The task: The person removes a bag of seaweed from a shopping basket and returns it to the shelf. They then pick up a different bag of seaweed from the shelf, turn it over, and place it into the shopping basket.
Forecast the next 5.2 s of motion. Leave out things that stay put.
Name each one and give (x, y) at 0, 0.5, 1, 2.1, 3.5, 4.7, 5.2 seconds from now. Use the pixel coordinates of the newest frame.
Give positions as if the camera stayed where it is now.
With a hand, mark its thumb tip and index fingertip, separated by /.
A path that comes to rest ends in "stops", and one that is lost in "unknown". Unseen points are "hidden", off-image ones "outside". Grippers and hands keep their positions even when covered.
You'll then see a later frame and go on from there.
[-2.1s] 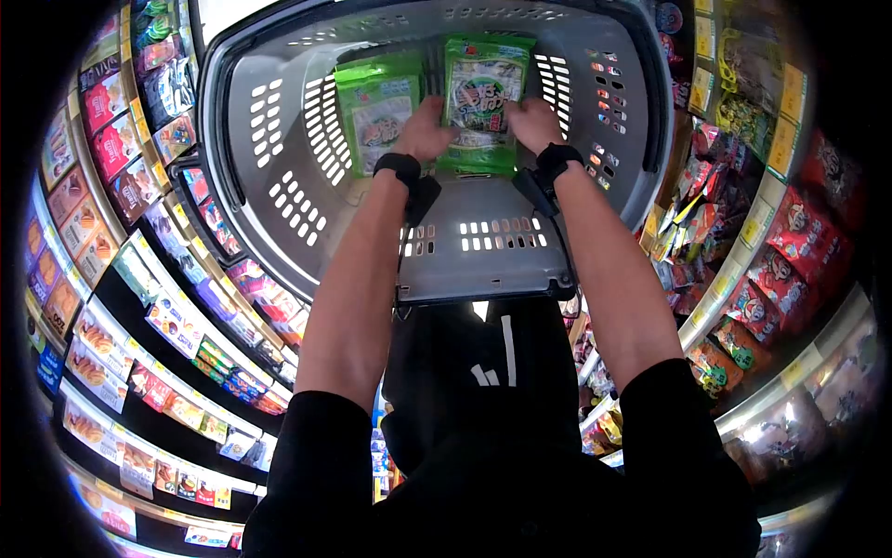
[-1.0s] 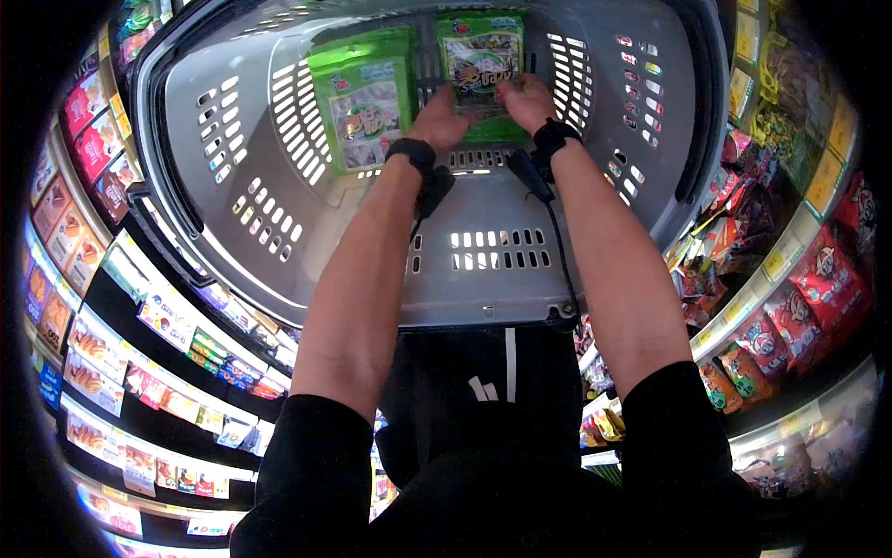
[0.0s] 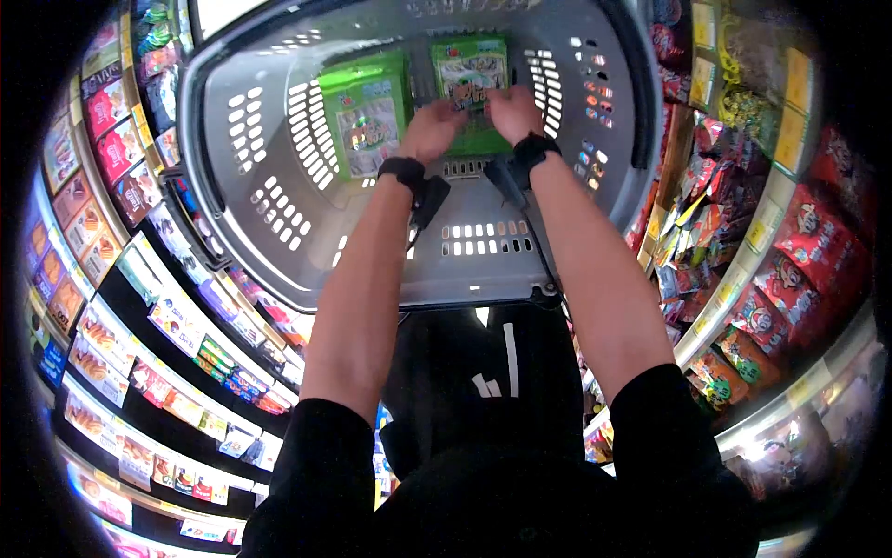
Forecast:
left hand: (466, 117)/(455, 108) (445, 201)/(439, 173) (451, 466)/(455, 429) (563, 535)/(569, 526) (531, 521)/(532, 518) (499, 525)/(500, 523) (506, 522)/(507, 520)
right hand: (488, 88)/(505, 97) (530, 183)/(531, 156) (570, 452)/(575, 409) (552, 544)/(562, 534) (525, 526)/(529, 523) (495, 527)/(498, 524) (501, 525)/(504, 522)

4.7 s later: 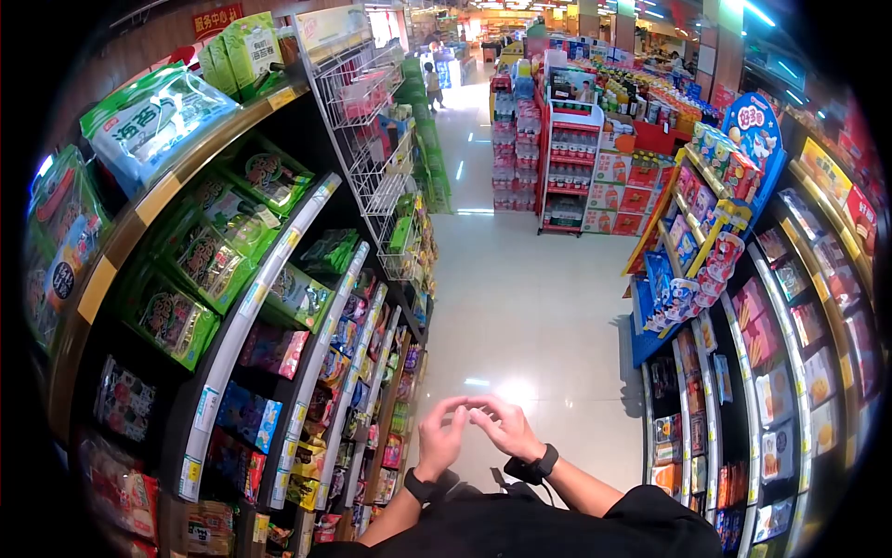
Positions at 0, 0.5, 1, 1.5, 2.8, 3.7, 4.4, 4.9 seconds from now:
green seaweed bag: (208, 259) (208, 259) (208, 259) (208, 259) (198, 254) outside hidden hidden
left hand: (463, 409)/(465, 398) (451, 384)/(451, 377) (336, 362)/(338, 356) (263, 365)/(263, 359) (217, 285)/(194, 290) outside outside unknown
right hand: (474, 413)/(469, 399) (463, 385)/(456, 376) (366, 346)/(361, 337) (278, 312)/(272, 306) (244, 260)/(230, 239) (289, 518)/(251, 517) outside unknown

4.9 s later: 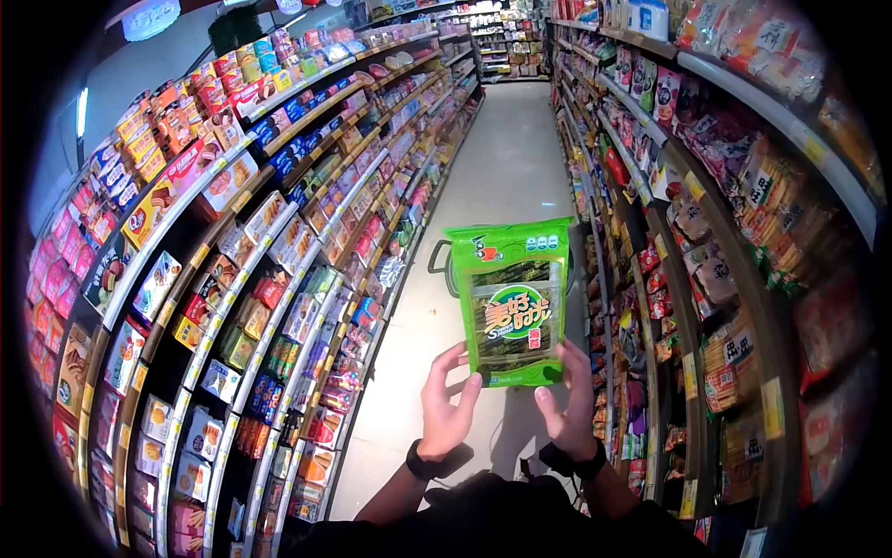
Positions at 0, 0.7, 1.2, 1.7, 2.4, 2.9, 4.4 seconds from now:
green seaweed bag: (513, 306) (535, 244) (513, 203) (515, 187) (532, 195) (528, 241) (532, 304)
left hand: (477, 376)/(462, 344) (512, 284)/(505, 260) (487, 230)/(484, 215) (496, 207)/(492, 196) (518, 212)/(513, 207) (513, 250)/(510, 249) (525, 307)/(521, 315)
right hand: (540, 390)/(560, 346) (557, 287)/(571, 262) (525, 237)/(540, 218) (536, 211)/(541, 196) (552, 204)/(555, 201) (537, 252)/(545, 251) (537, 304)/(547, 313)

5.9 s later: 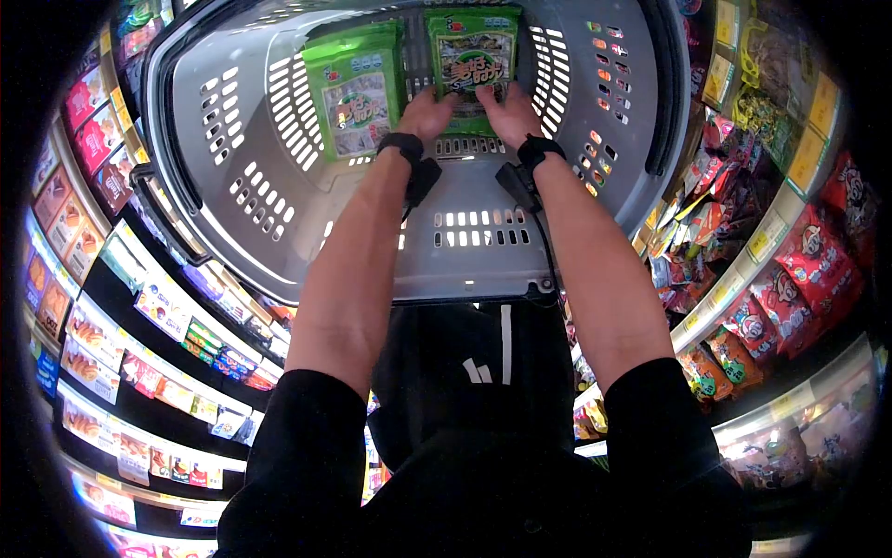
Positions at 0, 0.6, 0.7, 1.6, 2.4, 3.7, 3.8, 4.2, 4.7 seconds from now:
left hand: (454, 96)/(439, 92) (443, 103)/(438, 99) (439, 108)/(437, 101) (419, 463)/(422, 420) (580, 502)/(592, 477) (527, 502)/(529, 494) (525, 499)/(529, 493) (548, 505)/(550, 501) (571, 498)/(572, 494)
right hand: (473, 90)/(511, 83) (480, 89)/(489, 86) (487, 106)/(488, 95) (644, 394)/(639, 356) (569, 484)/(574, 466) (513, 506)/(516, 499) (511, 505)/(515, 499) (527, 506)/(531, 501) (554, 509)/(557, 505)

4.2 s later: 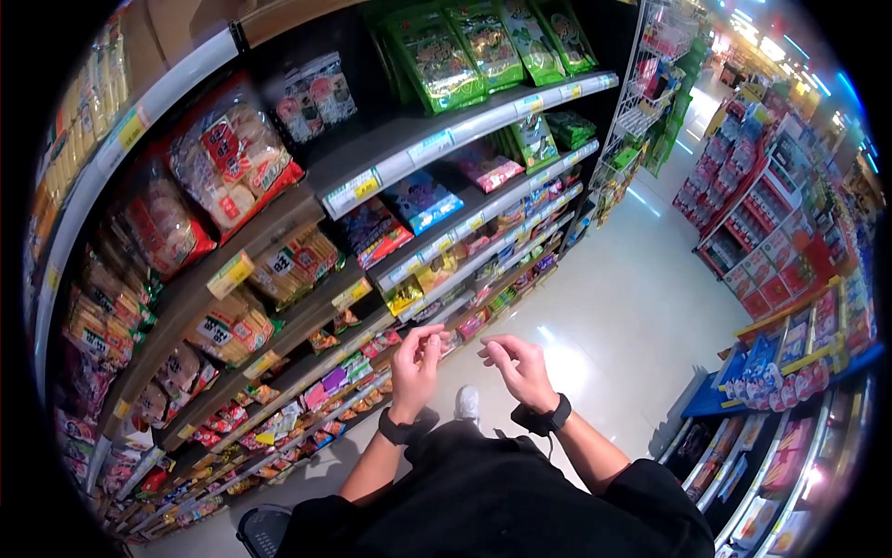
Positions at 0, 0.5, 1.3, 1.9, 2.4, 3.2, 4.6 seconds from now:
green seaweed bag: (436, 59) (436, 59) (436, 59) (431, 55) (407, 65) (266, 375) outside
left hand: (435, 337)/(439, 328) (424, 273)/(431, 268) (446, 77)/(434, 69) (449, 70)/(420, 64) (409, 89)/(381, 82) (338, 455)/(287, 447) outside
right hand: (491, 345)/(483, 341) (486, 244)/(482, 241) (493, 67)/(493, 60) (475, 73)/(474, 57) (465, 75)/(460, 56) (359, 368)/(318, 334) (249, 537)/(239, 534)

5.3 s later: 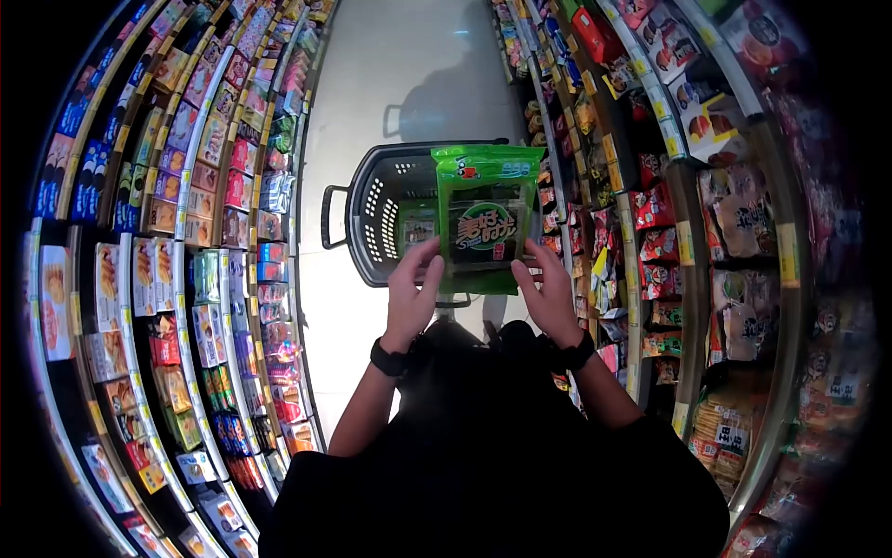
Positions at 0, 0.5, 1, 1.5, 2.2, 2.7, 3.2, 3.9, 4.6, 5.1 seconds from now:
green seaweed bag: (486, 220) (457, 189) (476, 201) (477, 211) (475, 224) stops
left hand: (439, 260)/(439, 241) (423, 217)/(424, 204) (453, 219)/(449, 215) (461, 223)/(456, 227) (458, 237)/(456, 240) (459, 236)/(455, 242) (460, 237)/(455, 241) (461, 229)/(456, 235) (446, 226)/(448, 229) (467, 240)/(475, 241)
right hand: (514, 265)/(525, 240) (478, 221)/(496, 205) (494, 219)/(506, 215) (490, 221)/(499, 226) (482, 232)/(496, 235) (480, 231)/(494, 233) (481, 234)/(493, 236) (482, 226)/(497, 226) (516, 232)/(512, 234) (504, 264)/(506, 257)

